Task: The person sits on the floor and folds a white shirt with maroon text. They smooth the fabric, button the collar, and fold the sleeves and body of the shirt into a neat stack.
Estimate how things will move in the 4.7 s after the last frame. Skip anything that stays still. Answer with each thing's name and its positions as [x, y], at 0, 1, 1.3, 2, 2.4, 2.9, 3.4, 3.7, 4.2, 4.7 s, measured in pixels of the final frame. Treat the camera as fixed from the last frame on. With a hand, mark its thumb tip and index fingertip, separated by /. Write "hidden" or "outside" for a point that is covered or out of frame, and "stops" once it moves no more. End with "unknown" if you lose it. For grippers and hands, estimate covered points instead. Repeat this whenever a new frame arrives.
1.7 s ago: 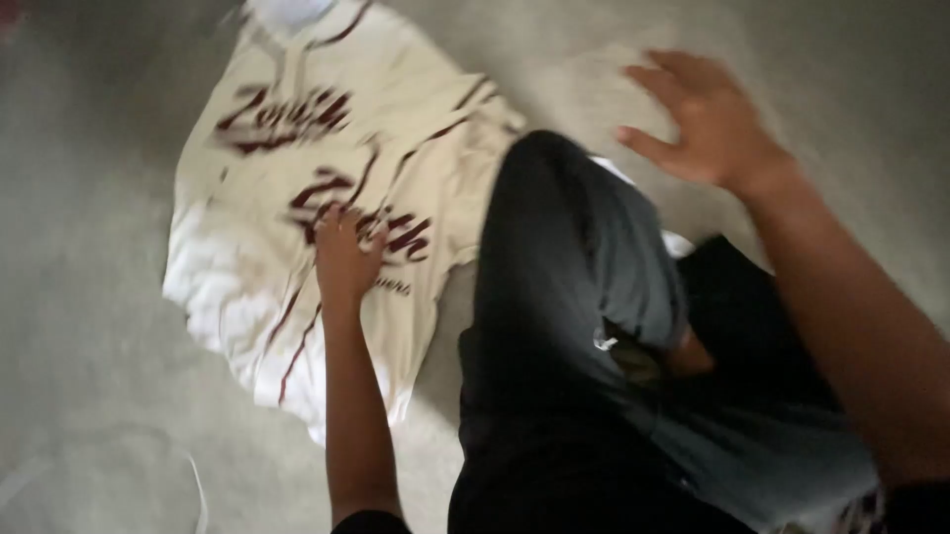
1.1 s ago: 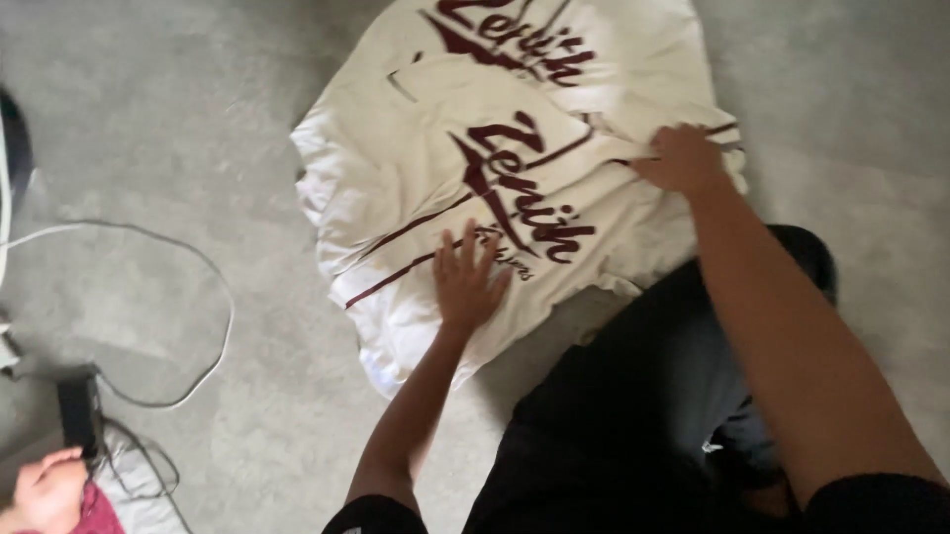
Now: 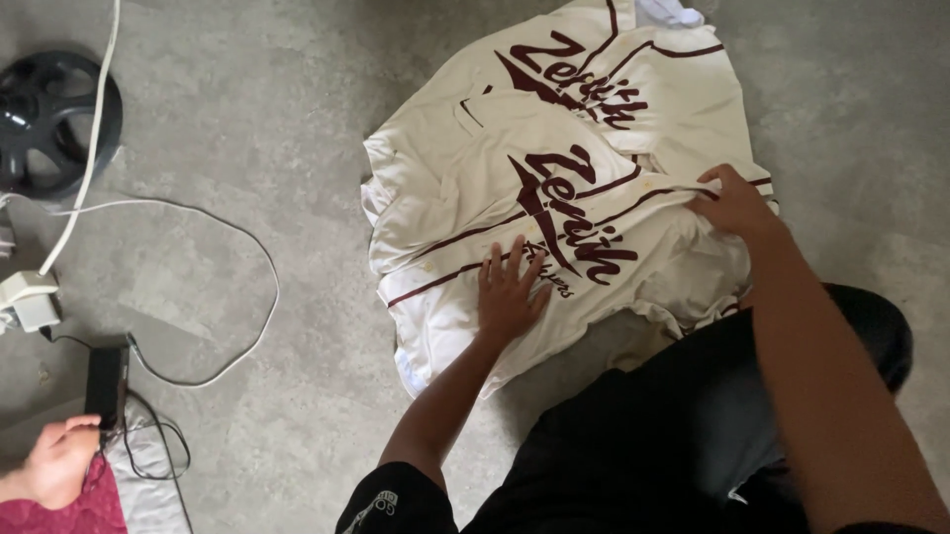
white baseball jersey with maroon lettering: [546, 225] [548, 226] [552, 213] [549, 212] [555, 209] [563, 206] [640, 196] [815, 215] outside outside
left hand: [551, 283]/[545, 248] [521, 244]/[509, 239] [478, 248]/[454, 228] [471, 240]/[461, 241] [494, 245]/[463, 223] [504, 239]/[480, 228] [572, 203]/[576, 185] [750, 186]/[762, 166] [907, 299]/outside [879, 299]/[845, 252]
right hand: [683, 207]/[698, 187] [680, 199]/[696, 190] [742, 147]/[760, 124] [729, 194]/[706, 180] [737, 156]/[744, 126] [720, 165]/[728, 139] [849, 174]/[861, 138] outside outside outside

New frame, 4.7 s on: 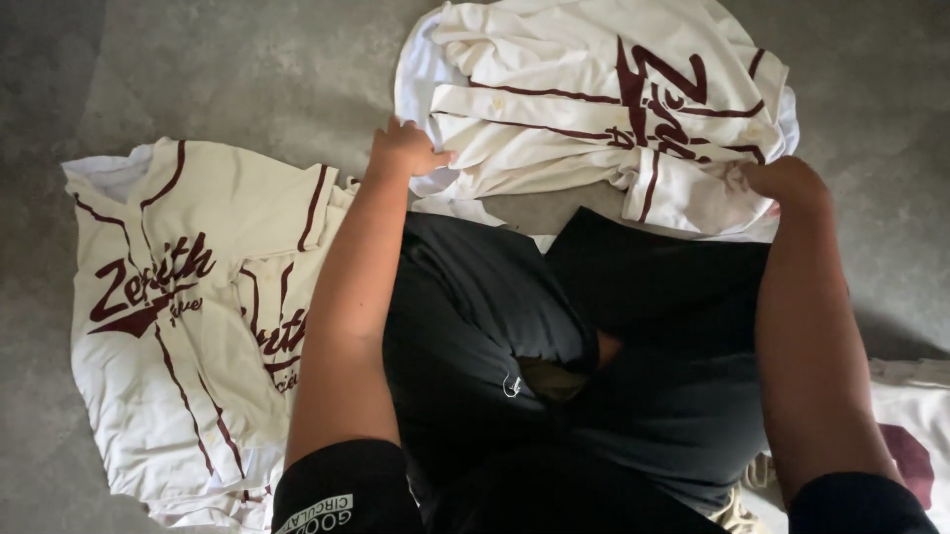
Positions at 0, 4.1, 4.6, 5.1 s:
white baseball jersey with maroon lettering: [601, 111] [610, 77] [609, 77] [600, 86]
left hand: [459, 154]/[417, 145] [524, 35]/[525, 13] [538, 68]/[540, 55] [541, 62]/[548, 61]
right hand: [735, 164]/[766, 182] [620, 34]/[622, 30] [569, 73]/[569, 57] [550, 50]/[555, 51]

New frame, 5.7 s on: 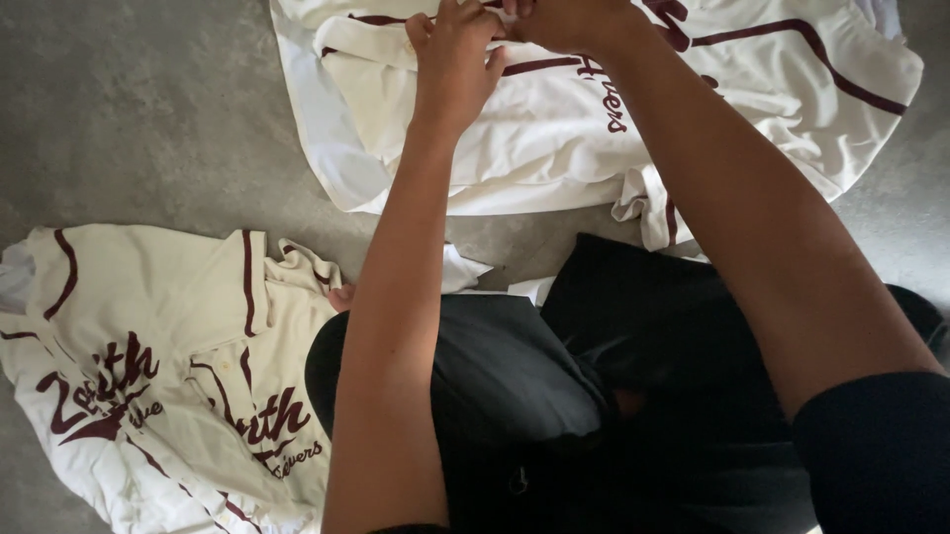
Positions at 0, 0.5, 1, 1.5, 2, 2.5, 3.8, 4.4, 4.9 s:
white baseball jersey with maroon lettering: [586, 82] [587, 85] [595, 117] [597, 122] [590, 123] [588, 124] [580, 135] [578, 140] [577, 130]
left hand: [499, 55]/[499, 51] [496, 75]/[502, 68] [502, 130]/[508, 129] [512, 134]/[511, 130] [509, 128]/[514, 127] [511, 120]/[511, 112] [520, 112]/[518, 109] [509, 105]/[506, 99] [504, 89]/[502, 95]
right hand: [500, 31]/[518, 18] [521, 49]/[516, 57] [524, 123]/[540, 133] [528, 127]/[521, 138] [530, 110]/[536, 131] [523, 103]/[532, 123] [535, 118]/[529, 109] [542, 93]/[550, 109] [533, 78]/[533, 97]

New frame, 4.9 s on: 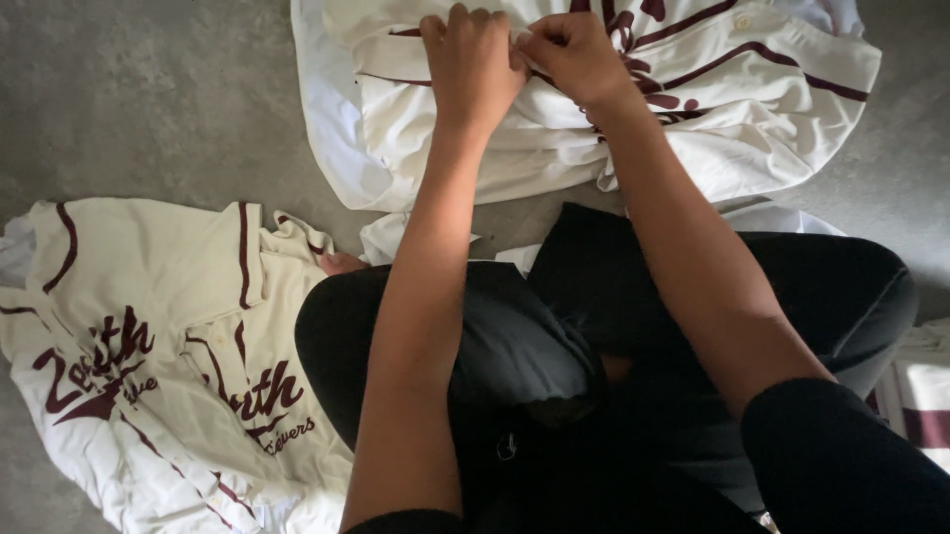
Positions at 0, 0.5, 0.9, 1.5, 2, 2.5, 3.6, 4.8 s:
white baseball jersey with maroon lettering: [564, 89] [576, 89] [575, 97] [579, 88] stops
left hand: [495, 51]/[493, 56] [496, 79]/[499, 74] [501, 93]/[494, 89] [666, 81]/[676, 51] [673, 102]/[676, 117] [678, 97]/[682, 107] [693, 76]/[689, 69] [693, 69]/[685, 66]

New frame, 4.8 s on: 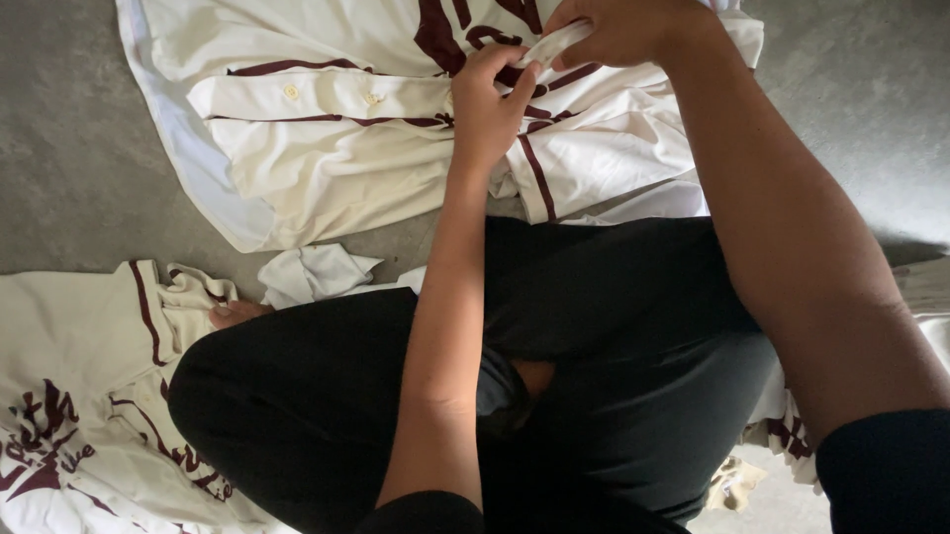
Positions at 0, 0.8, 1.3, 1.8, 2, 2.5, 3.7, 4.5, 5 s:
left hand: [538, 63]/[534, 59] [536, 65]/[531, 61] [538, 70]/[533, 70] [542, 123]/[539, 130] [540, 115]/[540, 119] [541, 78]/[540, 69] [553, 61]/[545, 49] [540, 64]/[538, 65] [545, 64]/[537, 55]
right hand: [554, 64]/[550, 34] [555, 59]/[549, 34] [546, 65]/[557, 48] [549, 91]/[549, 93] [552, 87]/[547, 91] [550, 39]/[545, 38] [565, 53]/[554, 40] [559, 53]/[550, 33] [561, 40]/[563, 50]

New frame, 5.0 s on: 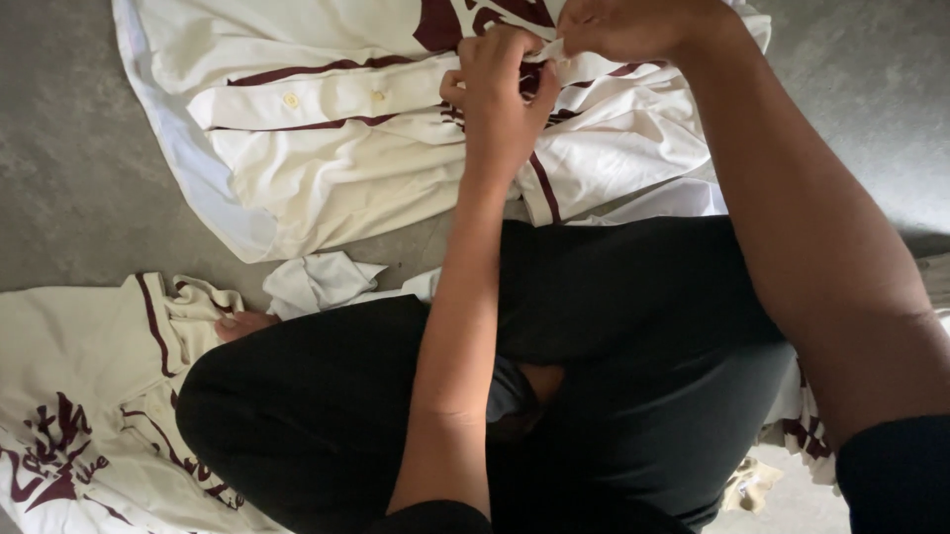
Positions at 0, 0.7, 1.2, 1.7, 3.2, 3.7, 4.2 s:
white baseball jersey with maroon lettering: [433, 98] [431, 95] [434, 96] [444, 107] [455, 204] [448, 106] [435, 116]
left hand: [549, 70]/[541, 62] [558, 65]/[548, 68] [557, 59]/[539, 67] [424, 100]/[400, 111] [335, 329]/[288, 301] [307, 272]/[275, 258] [189, 218]/[194, 217]
right hand: [565, 44]/[566, 55] [562, 37]/[582, 37] [560, 42]/[559, 40] [667, 5]/[659, 1] [633, 257]/[639, 225] [644, 128]/[688, 109] [721, 87]/[749, 63]

